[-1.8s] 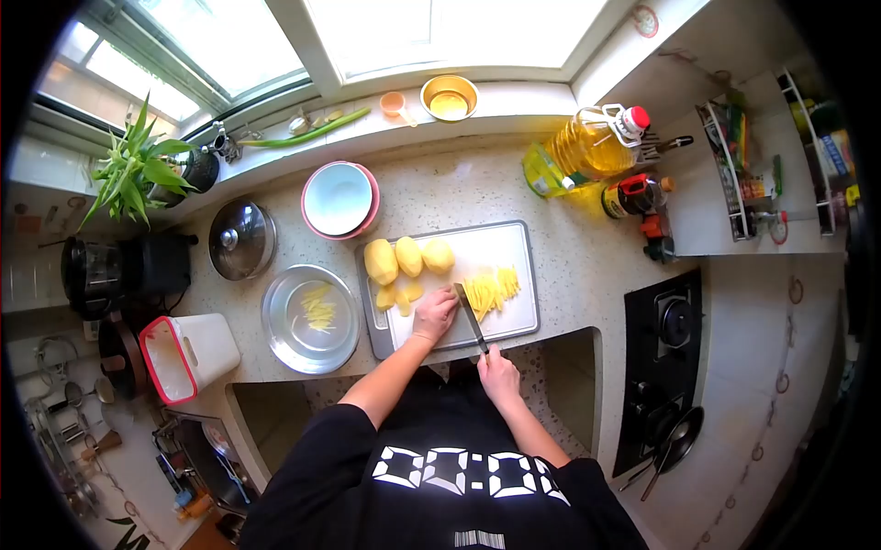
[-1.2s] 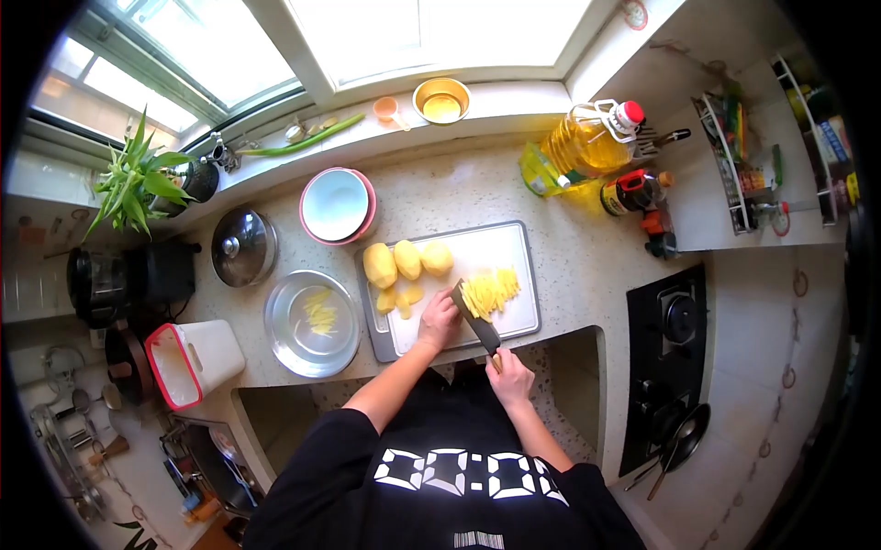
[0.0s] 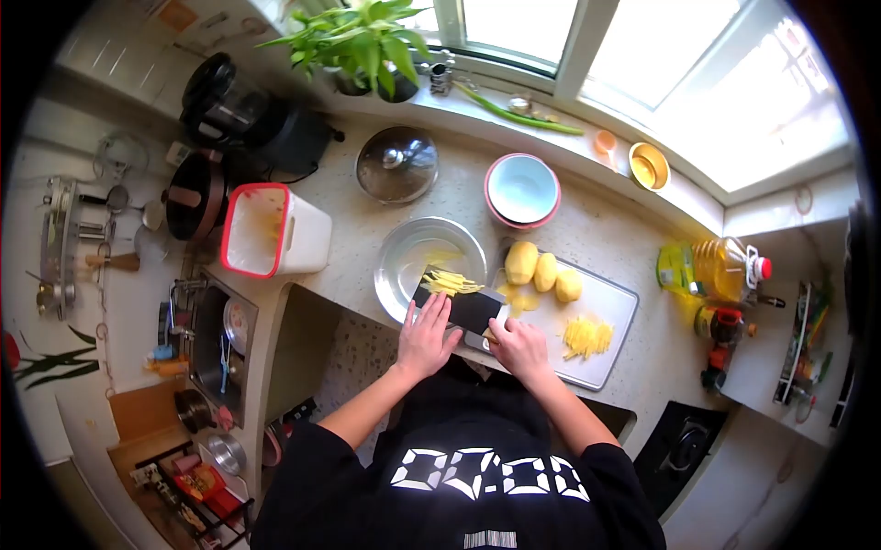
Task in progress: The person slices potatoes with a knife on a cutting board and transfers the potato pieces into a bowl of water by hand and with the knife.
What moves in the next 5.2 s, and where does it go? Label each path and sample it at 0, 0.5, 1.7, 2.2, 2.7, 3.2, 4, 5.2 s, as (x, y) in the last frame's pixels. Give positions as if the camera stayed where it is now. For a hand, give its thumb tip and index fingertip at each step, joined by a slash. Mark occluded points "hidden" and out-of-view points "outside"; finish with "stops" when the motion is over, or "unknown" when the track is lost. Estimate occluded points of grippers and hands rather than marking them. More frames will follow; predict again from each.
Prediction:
cleaver with wooden handle: (468, 309) (450, 315) (605, 359) (622, 371) (611, 367) (590, 360) (581, 356) (460, 290)
bunch of potato strips: (452, 282) (432, 272) hidden hidden hidden hidden hidden hidden
pile of potato strips: (588, 337) (588, 337) (588, 337) (588, 337) (588, 337) (579, 332) (572, 330) (439, 262)
left hand: (460, 332)/(447, 300) (432, 295)/(421, 272) (541, 309)/(544, 293) (571, 343)/(565, 323) (578, 342)/(572, 321) (582, 345)/(576, 321) (572, 340)/(570, 318) (441, 285)/(436, 257)
right hand: (493, 341)/(494, 327) (472, 342)/(474, 333) (594, 381)/(590, 391) (614, 388)/(610, 397) (605, 386)/(604, 394) (584, 381)/(583, 389) (573, 381)/(571, 385) (464, 321)/(473, 330)

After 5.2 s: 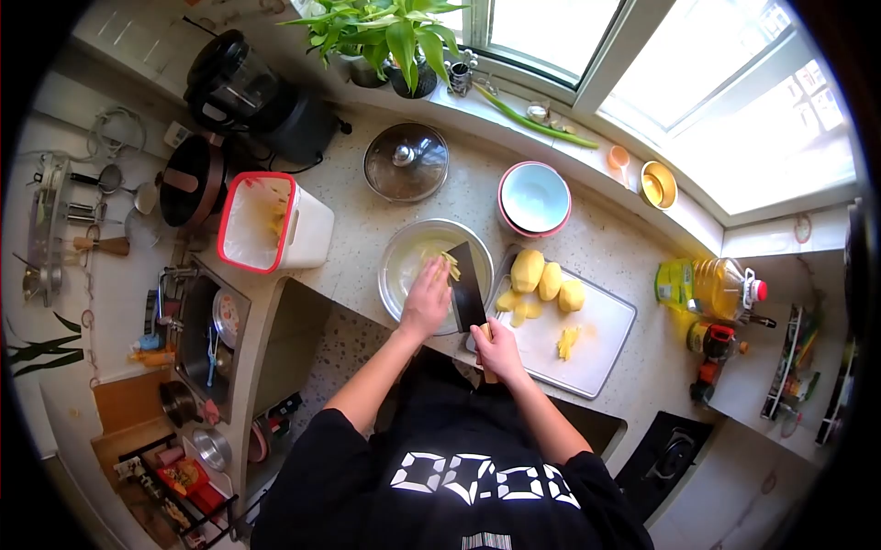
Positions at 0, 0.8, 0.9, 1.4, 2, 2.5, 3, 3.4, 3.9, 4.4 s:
cleaver with wooden handle: (468, 296) (542, 323) (565, 341) (616, 391) (603, 381) (587, 372) (574, 367) (571, 359) (506, 313) (470, 302)
small bunch of potato strips: (567, 342) (567, 342) (570, 342) (579, 340) (578, 343) (578, 343) (576, 341) (570, 332) (490, 285) hidden
left hand: (449, 290)/(445, 261) (481, 290)/(480, 264) (515, 294)/(520, 269) (579, 348)/(584, 324) (574, 351)/(576, 331) (574, 350)/(575, 336) (576, 349)/(577, 338) (571, 343)/(572, 331) (489, 302)/(491, 287) (455, 305)/(451, 281)
right hand: (471, 328)/(479, 337) (542, 356)/(540, 359) (562, 374)/(559, 375) (604, 411)/(597, 416) (594, 403)/(589, 408) (578, 394)/(574, 399) (564, 388)/(560, 393) (562, 386)/(557, 388) (507, 344)/(506, 352) (473, 332)/(475, 340)

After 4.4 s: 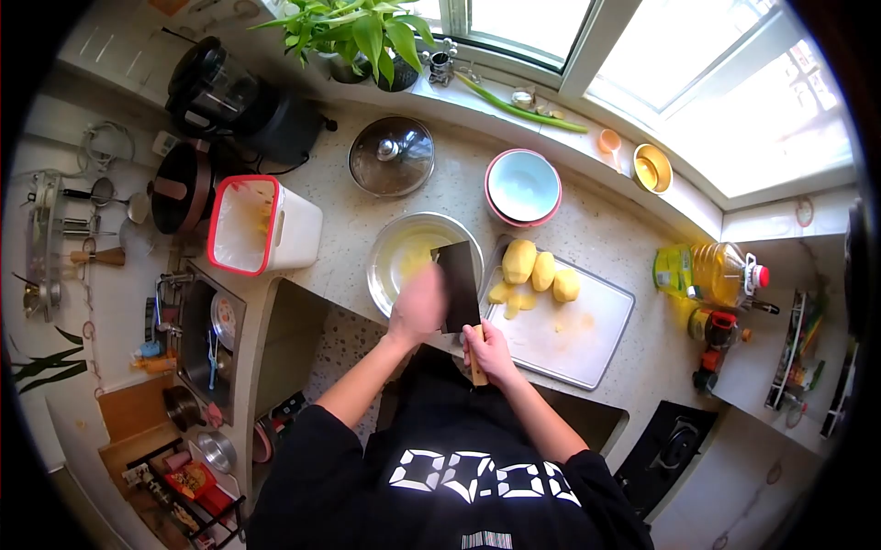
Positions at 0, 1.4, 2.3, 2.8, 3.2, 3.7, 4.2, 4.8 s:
cleaver with wooden handle: (460, 296) (597, 371) (593, 368) (575, 359) (563, 360) stops
stack of potato slices: (519, 301) (535, 312) (547, 328) stops
left hand: (443, 299)/(439, 275) (535, 318)/(538, 305) (553, 333)/(536, 335) (548, 343)/(557, 335) (545, 343)/(556, 335) (540, 343)/(554, 334) (532, 348)/(552, 335) (534, 350)/(552, 335)
right hand: (464, 327)/(466, 335) (586, 396)/(579, 400) (584, 393)/(583, 404) (573, 393)/(578, 391) (561, 395)/(567, 394) stops

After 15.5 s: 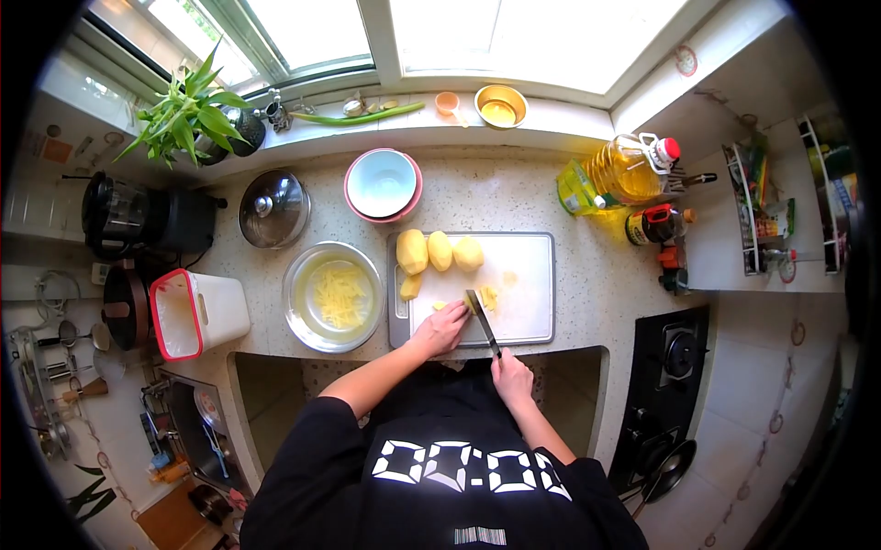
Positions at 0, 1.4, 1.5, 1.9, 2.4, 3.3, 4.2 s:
cleaver with wooden handle: (485, 323) (484, 328) (484, 330) (488, 322) (484, 331) (494, 321) (385, 327)
stack of potato slices: (468, 302) (465, 304) (465, 304) (465, 304) (465, 306) hidden (343, 297)
left hand: (457, 332)/(470, 310) (456, 334)/(469, 310) (456, 333)/(468, 310) (456, 334)/(469, 310) (456, 333)/(467, 311) (457, 334)/(469, 309) (367, 330)/(350, 305)
right hand: (494, 358)/(503, 359) (495, 364)/(504, 364) (495, 363)/(504, 365) (495, 356)/(504, 360) (494, 364)/(503, 366) (501, 355)/(510, 355) (412, 346)/(398, 333)

